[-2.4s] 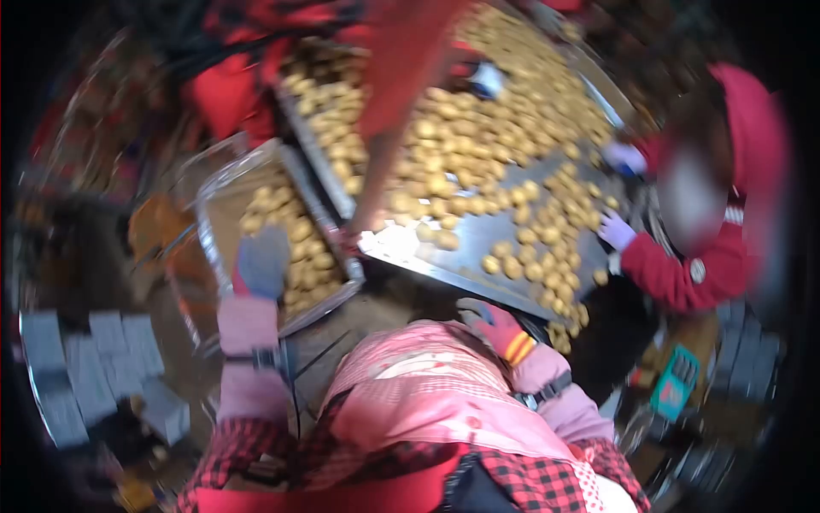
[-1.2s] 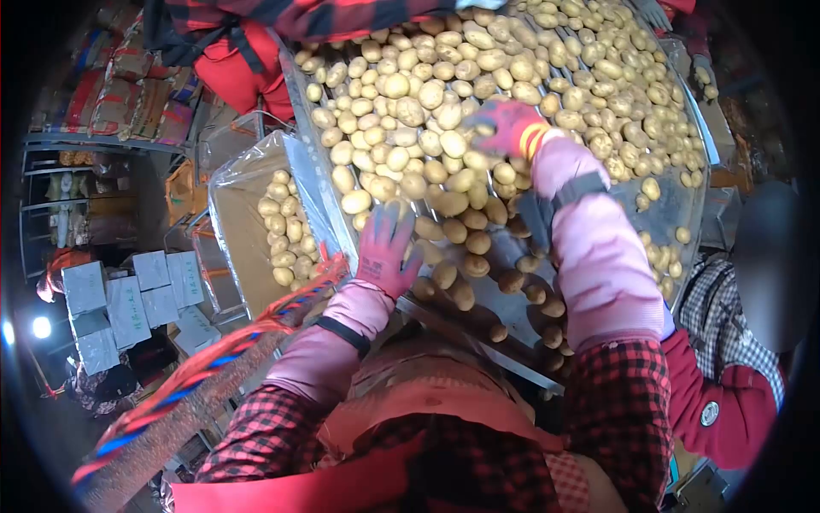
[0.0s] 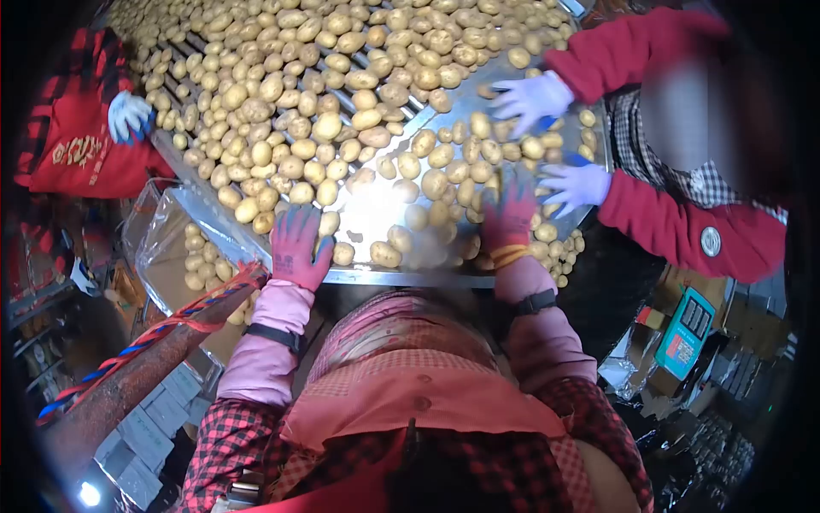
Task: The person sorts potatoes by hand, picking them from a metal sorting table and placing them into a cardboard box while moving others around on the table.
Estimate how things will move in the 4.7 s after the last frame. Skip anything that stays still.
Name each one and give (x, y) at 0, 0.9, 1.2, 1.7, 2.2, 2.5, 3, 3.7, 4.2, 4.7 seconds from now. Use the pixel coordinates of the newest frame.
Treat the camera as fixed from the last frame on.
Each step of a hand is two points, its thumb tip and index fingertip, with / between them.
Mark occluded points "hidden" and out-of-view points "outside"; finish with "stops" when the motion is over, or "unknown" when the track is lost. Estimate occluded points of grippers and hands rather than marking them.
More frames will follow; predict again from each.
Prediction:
handful of small potatoes: hidden hidden (355, 245) (341, 238) (347, 247) (349, 251) (262, 366) hidden hidden hidden
round yellow potato: hidden hidden hidden hidden (374, 154) (331, 219) (253, 374) hidden hidden hidden
left hand: (328, 242)/(316, 211) (377, 231)/(393, 216) (355, 237)/(373, 225) (381, 226)/(381, 209) (365, 243)/(373, 218) (374, 264)/(372, 252) (240, 357)/(255, 361) (243, 410)/(240, 411) (334, 276)/(311, 238) (334, 235)/(311, 200)
right hand: (481, 199)/(493, 171) (453, 152)/(442, 134) (410, 139)/(407, 115) (374, 179)/(363, 154) (369, 176)/(364, 147) (364, 221)/(357, 208) (252, 381)/(236, 351) (296, 359)/(283, 338) (435, 338)/(438, 312) (411, 248)/(417, 208)

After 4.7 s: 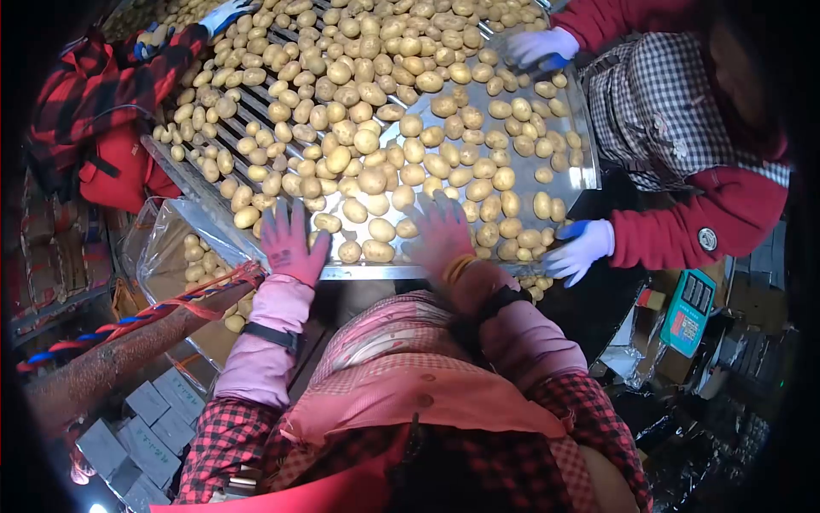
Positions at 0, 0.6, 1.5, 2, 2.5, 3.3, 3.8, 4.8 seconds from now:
large round potato: hidden hidden (299, 355) (286, 353) (216, 370) (158, 347) (167, 349) (194, 355)
small yellow potato: hidden hidden hidden (278, 330) (198, 362) (144, 344) (132, 274) hidden
left hand: (330, 238)/(305, 203) (334, 237)/(306, 205) (287, 350)/(301, 327) (285, 337)/(297, 308) (196, 359)/(199, 348) (148, 353)/(141, 333) (170, 304)/(159, 292) (192, 362)/(191, 332)
right hand: (406, 246)/(410, 206) (459, 163)/(473, 139) (279, 162)/(272, 157) (291, 337)/(264, 310) (365, 329)/(349, 306) (379, 327)/(365, 299) (387, 328)/(380, 299) (371, 321)/(359, 296)

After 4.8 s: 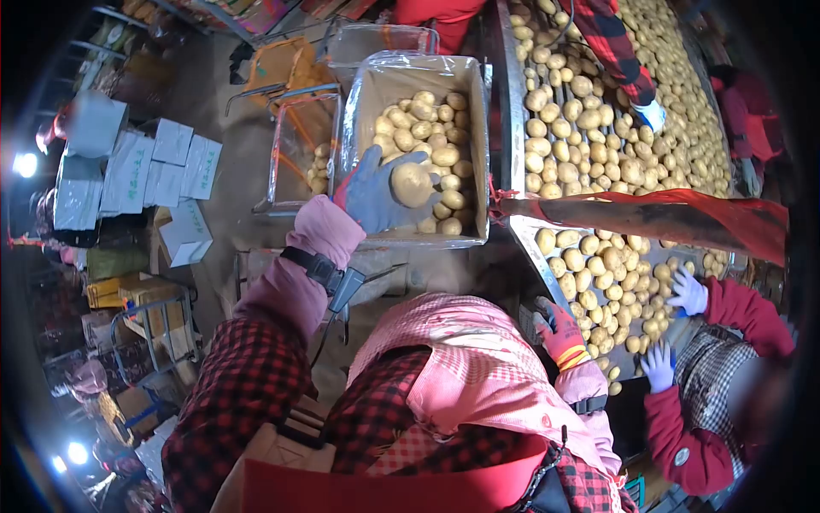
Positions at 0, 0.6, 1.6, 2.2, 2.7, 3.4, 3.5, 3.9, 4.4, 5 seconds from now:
round yellow potato: hidden hidden hidden hidden hidden (579, 286) (576, 284) (560, 279) (489, 249) (339, 264)
oval yellow potato: hidden hidden hidden hidden hidden hidden hidden (628, 300) (582, 260) hidden
left hand: (413, 188)/(430, 164) (341, 139)/(345, 128) (627, 186)/(626, 155) (581, 276)/(605, 255) (574, 265)/(596, 241) (593, 282)/(586, 277) (588, 281)/(582, 275) (568, 283)/(571, 263) (483, 267)/(493, 223) (328, 259)/(339, 242)
right hand: (536, 324)/(543, 300) (539, 344)/(546, 322) (599, 359)/(614, 348) (606, 362)/(622, 360) (631, 331)/(646, 330) (637, 309)/(652, 306) (631, 301)/(643, 291) (643, 291)/(642, 282) (574, 274)/(580, 237) (451, 272)/(450, 235)

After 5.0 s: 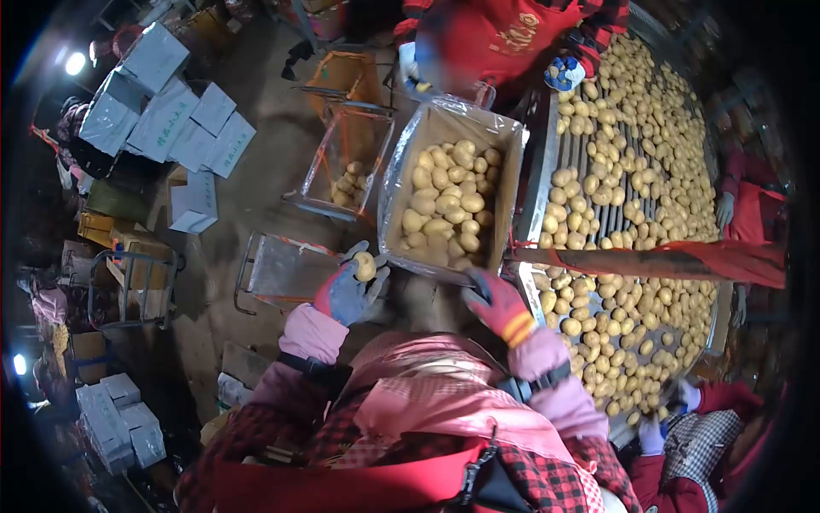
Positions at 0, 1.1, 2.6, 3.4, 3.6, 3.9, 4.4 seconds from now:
left hand: (356, 258)/(368, 247) (433, 231)/(441, 219) (578, 291)/(593, 266) (578, 295)/(594, 270) (579, 359)/(602, 344) (568, 310)/(589, 288) (573, 303)/(592, 278)
right hand: (466, 298)/(471, 266) (526, 374)/(535, 354) (665, 279)/(681, 274) (588, 315)/(606, 301) (572, 368)/(580, 356) (587, 408)/(601, 410) (624, 341)/(640, 331)

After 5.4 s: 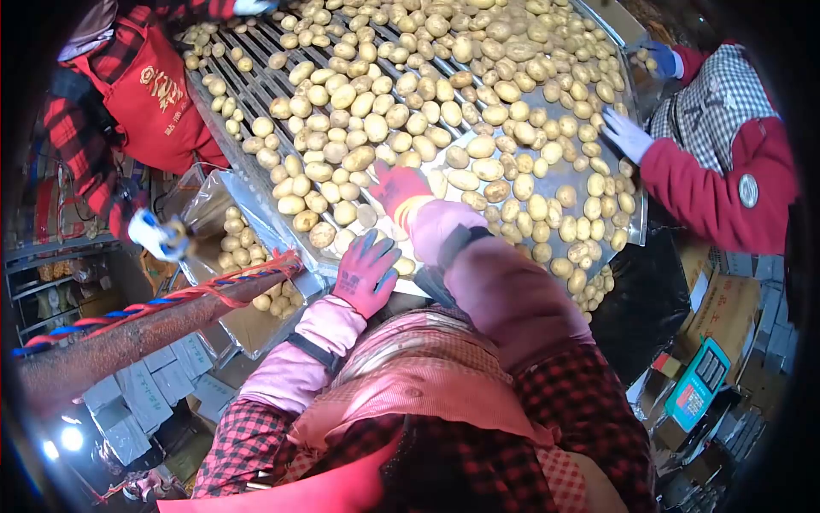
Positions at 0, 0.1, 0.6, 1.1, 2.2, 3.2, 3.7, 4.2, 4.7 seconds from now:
handful of small potatoes: hidden hidden hidden (341, 241) (342, 308) (336, 275) (341, 306) (254, 368) hidden
large oblong potato: hidden hidden hidden hidden hidden (364, 201) (375, 194) (295, 358) hidden
left hand: (394, 276)/(398, 251) (392, 276)/(396, 250) (362, 239)/(376, 226) (329, 231)/(359, 214) (331, 296)/(351, 297) (361, 272)/(379, 248) (346, 309)/(358, 285) (243, 365)/(256, 353) (252, 382)/(245, 383)
right hand: (388, 191)/(378, 184) (386, 187)/(375, 182) (362, 222)/(362, 193) (416, 87)/(409, 71) (408, 59)/(410, 60) (363, 202)/(356, 172) (387, 186)/(360, 187) (303, 374)/(291, 359) (465, 295)/(474, 276)

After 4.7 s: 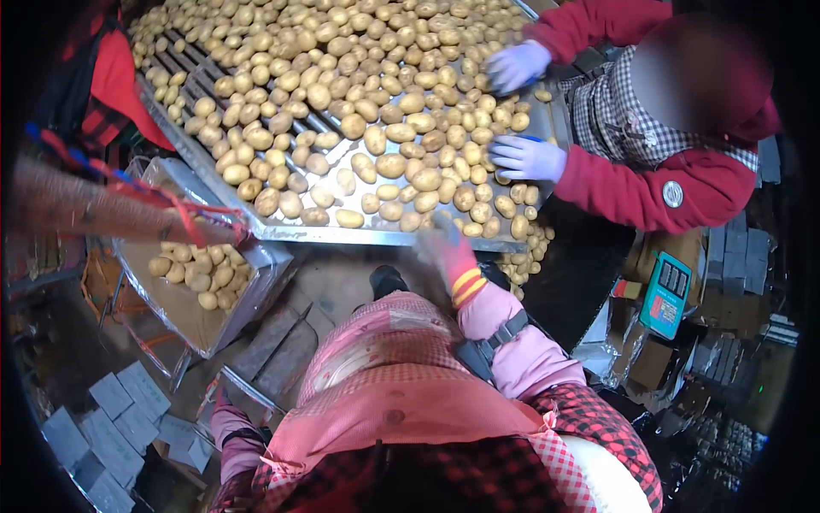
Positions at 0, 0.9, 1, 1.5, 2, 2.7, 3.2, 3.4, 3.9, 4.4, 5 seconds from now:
small yellow potato: hidden hidden hidden hidden hidden (333, 223) (322, 266) (300, 286) (233, 375) hidden hidden
yellow potato: hidden hidden hidden hidden hidden hidden hidden (396, 186) (331, 248) (220, 372) hidden
left hand: (213, 395)/(205, 397) (437, 208)/(451, 175) (451, 182)/(464, 148) (375, 212)/(378, 174) (349, 203)/(338, 162) (330, 208)/(348, 205) (317, 250)/(332, 239) (299, 272)/(311, 262) (225, 370)/(229, 357) (222, 395)/(219, 394) (259, 310)/(256, 284)
right hand: (421, 234)/(424, 220) (475, 276)/(478, 254) (489, 284)/(494, 261) (477, 228)/(493, 203) (478, 154)/(478, 134) (438, 122)/(429, 99) (398, 178)/(397, 174) (406, 187)/(397, 168) (304, 229)/(298, 213) (216, 352)/(184, 338) (369, 276)/(360, 249)

